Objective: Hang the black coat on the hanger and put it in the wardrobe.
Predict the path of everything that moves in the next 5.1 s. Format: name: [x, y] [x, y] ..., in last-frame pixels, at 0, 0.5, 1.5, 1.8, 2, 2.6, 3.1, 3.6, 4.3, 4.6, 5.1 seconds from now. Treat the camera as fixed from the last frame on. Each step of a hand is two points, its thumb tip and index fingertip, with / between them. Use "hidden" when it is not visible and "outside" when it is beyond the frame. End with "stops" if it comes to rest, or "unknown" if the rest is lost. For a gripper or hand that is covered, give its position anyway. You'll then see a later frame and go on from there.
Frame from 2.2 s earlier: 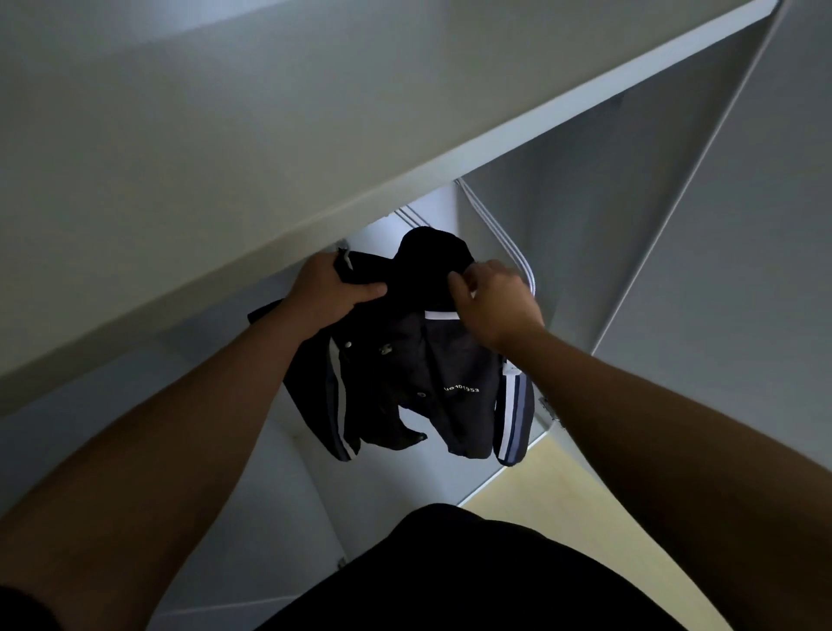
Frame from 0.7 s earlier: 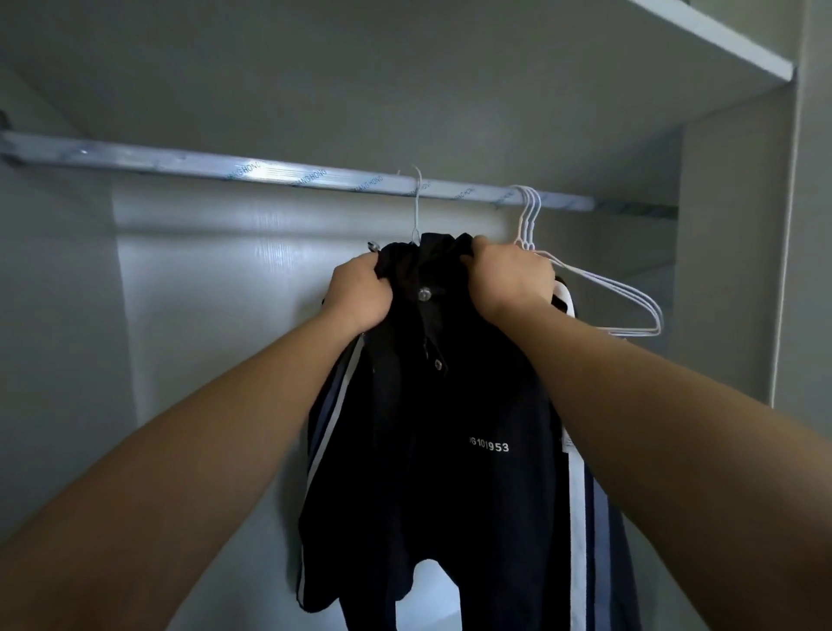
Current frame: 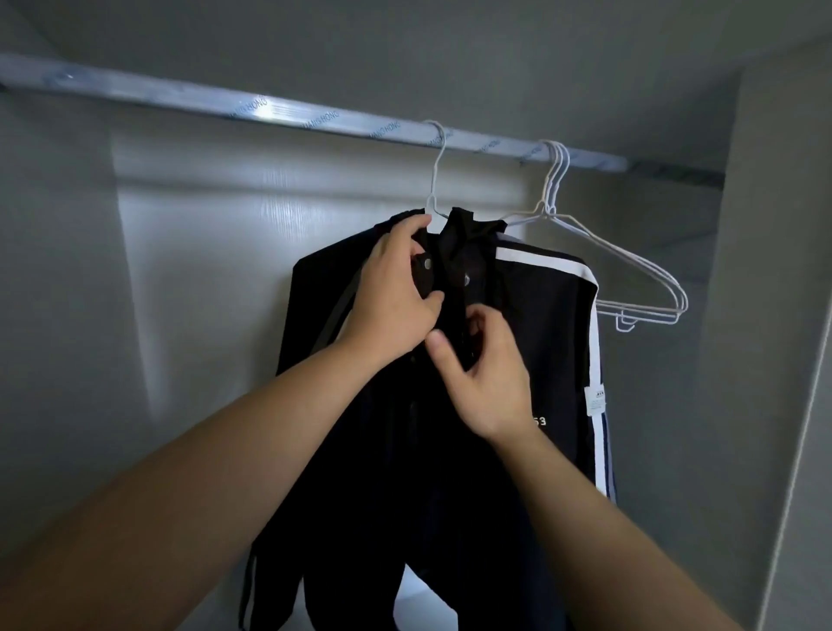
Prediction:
black coat with striped sleeves: [435, 436] [425, 426] [488, 387] [476, 400] [473, 414] [459, 476] [447, 510] [441, 522] [462, 538] [464, 539] [468, 545]
left hand: [438, 296]/[424, 219] [412, 328]/[394, 353] [392, 489]/[404, 469] [379, 590]/[382, 573] [386, 617]/[378, 612] outside outside outside outside outside outside
right hand: [433, 336]/[461, 318] [475, 307]/[470, 329] [462, 501]/[471, 490] outside outside outside outside outside outside outside outside

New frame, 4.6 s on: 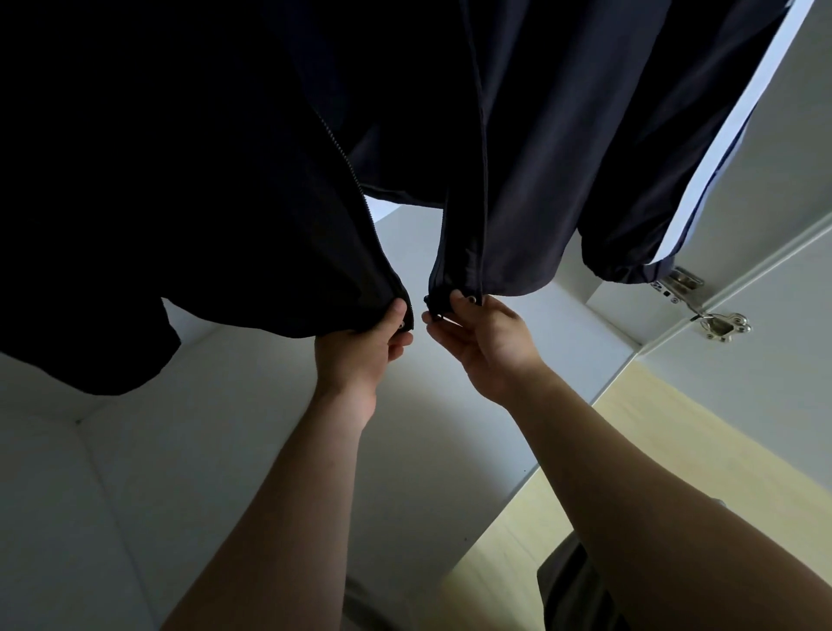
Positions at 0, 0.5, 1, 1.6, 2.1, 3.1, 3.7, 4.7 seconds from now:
black coat with striped sleeves: [383, 137] [391, 147] [392, 149] [377, 148] [379, 150] [387, 150] [394, 155] [403, 161]
left hand: [399, 303]/[394, 310] [402, 299]/[404, 310] [436, 300]/[431, 317] [430, 295]/[423, 322] [424, 296]/[402, 325] [400, 300]/[398, 296] [412, 310]/[417, 316] [414, 303]/[403, 301]
right hand: [452, 293]/[443, 297] [440, 321]/[437, 304] [451, 357]/[428, 333] [433, 306]/[428, 334] [424, 338]/[430, 335] [451, 314]/[446, 305] [442, 317]/[439, 307] [430, 317]/[430, 304]

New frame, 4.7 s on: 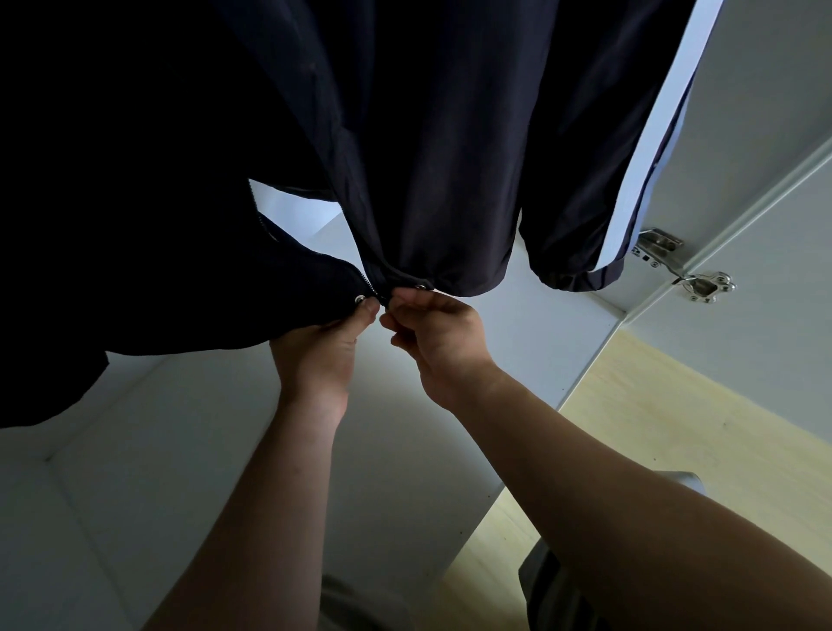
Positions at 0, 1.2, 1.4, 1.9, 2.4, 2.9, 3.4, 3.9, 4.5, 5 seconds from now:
black coat with striped sleeves: [338, 143] [329, 152] [330, 150] [313, 153] [310, 145] [301, 150] [293, 139] [227, 102] [185, 25] outside
left hand: [372, 300]/[361, 298] [363, 306]/[350, 301] [368, 314]/[352, 305] [360, 318]/[348, 311] [365, 314]/[365, 323] [367, 320]/[370, 342] [374, 322]/[370, 321] [343, 357]/[322, 421] [331, 331]/[317, 365] [339, 364]/[353, 407]
right hand: [392, 312]/[391, 299] [379, 320]/[381, 305] [384, 325]/[382, 309] [385, 330]/[376, 326] [374, 325]/[376, 317] [384, 329]/[372, 336] [371, 303]/[374, 306] [345, 314]/[372, 304] [364, 354]/[360, 366] [375, 397]/[399, 363]

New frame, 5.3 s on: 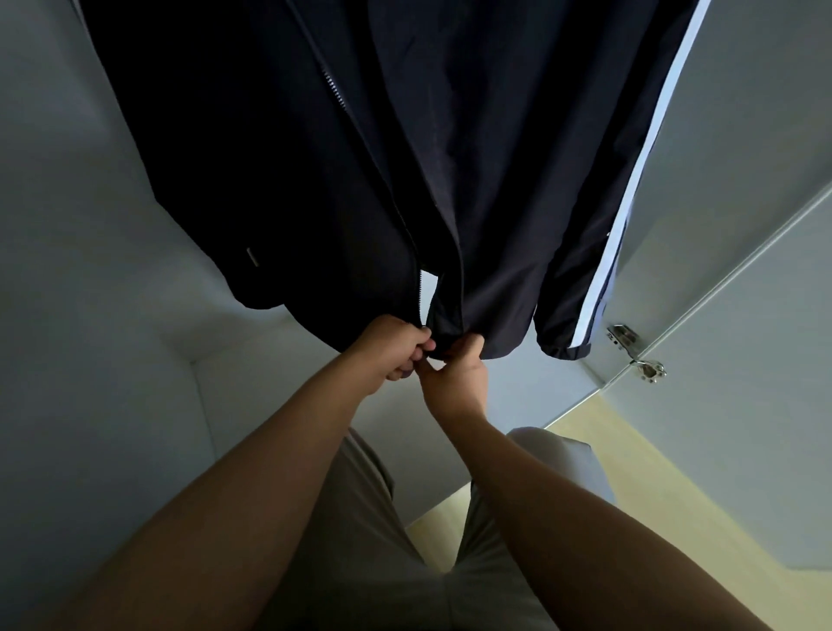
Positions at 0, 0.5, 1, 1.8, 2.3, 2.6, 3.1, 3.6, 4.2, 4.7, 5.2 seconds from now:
black coat with striped sleeves: [403, 156] [391, 138] [389, 121] [389, 61] [385, 23] outside outside outside outside outside outside
left hand: [426, 330]/[430, 350] [428, 331]/[434, 347] [431, 306]/[433, 315] [440, 246]/[442, 262] [437, 165]/[437, 182] [421, 40]/[416, 58] outside outside unknown
right hand: [420, 358]/[452, 352] [410, 359]/[449, 346] [436, 342]/[441, 353] [432, 275]/[444, 295] [417, 203]/[450, 248] [421, 214]/[443, 247] [409, 122]/[430, 158] outside/[424, 42] outside outside unknown

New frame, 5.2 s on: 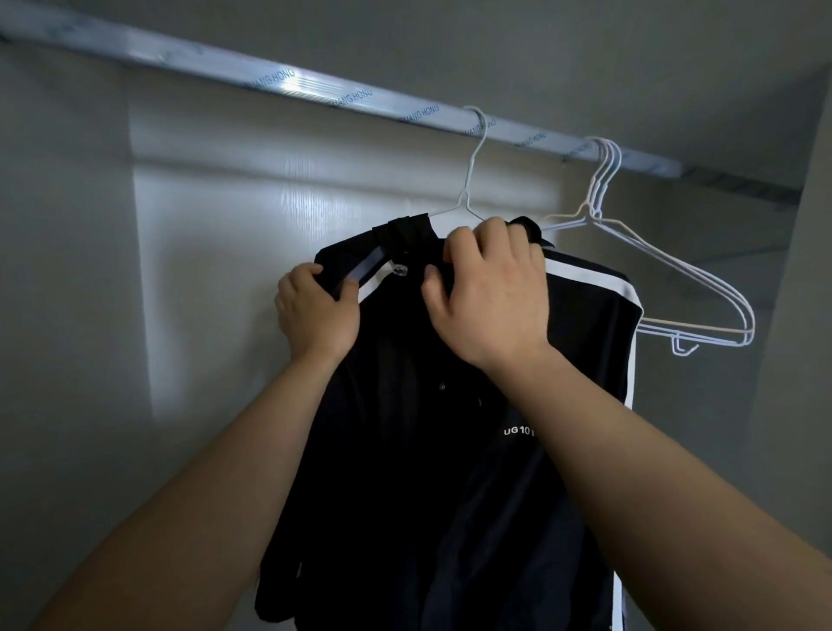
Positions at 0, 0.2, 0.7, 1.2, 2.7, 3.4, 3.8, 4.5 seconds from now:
black coat with striped sleeves: [455, 429] [461, 419] [453, 415] [425, 404] [462, 420] [476, 411] [477, 417] [451, 377]
left hand: [347, 281]/[320, 275] [339, 283]/[322, 265] [351, 295]/[321, 249] [307, 237]/[326, 256] [530, 260]/[506, 240] [510, 187]/[499, 214] [531, 197]/[509, 215] [427, 215]/[405, 230]
right hand: [439, 265]/[463, 260] [384, 265]/[415, 241] [433, 254]/[427, 237] [413, 204]/[401, 184] [592, 258]/[599, 251] [638, 279]/[628, 311] [642, 260]/[623, 270] [516, 229]/[518, 236]

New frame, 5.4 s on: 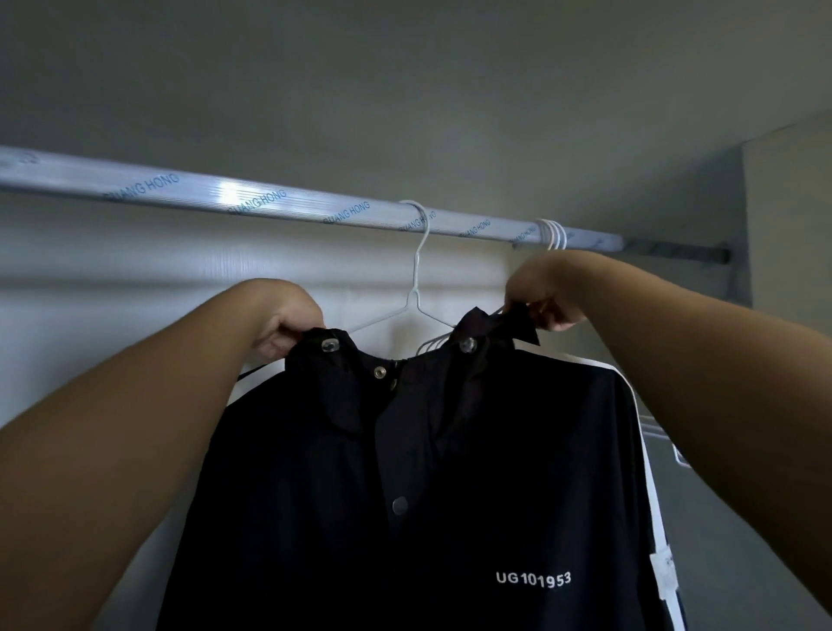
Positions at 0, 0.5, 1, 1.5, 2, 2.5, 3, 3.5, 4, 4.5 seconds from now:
black coat with striped sleeves: [416, 494] [414, 492] [414, 492] [418, 500] [418, 492] [408, 490] [421, 499] [423, 505] [412, 549] [430, 585]
left hand: [316, 349]/[312, 347] [290, 327]/[318, 328] [302, 321]/[318, 306] [299, 350]/[338, 340] [347, 319]/[360, 320] [348, 302]/[343, 313] [301, 344]/[294, 344] [277, 349]/[292, 365] [409, 403]/[397, 357] [396, 393]/[379, 390]
right hand: [524, 317]/[519, 317] [510, 310]/[511, 319] [516, 293]/[476, 291] [481, 329]/[463, 311] [440, 289]/[463, 305] [457, 286]/[484, 320] [509, 338]/[502, 341] [518, 329]/[509, 330] [424, 311]/[420, 303] [419, 361]/[410, 352]

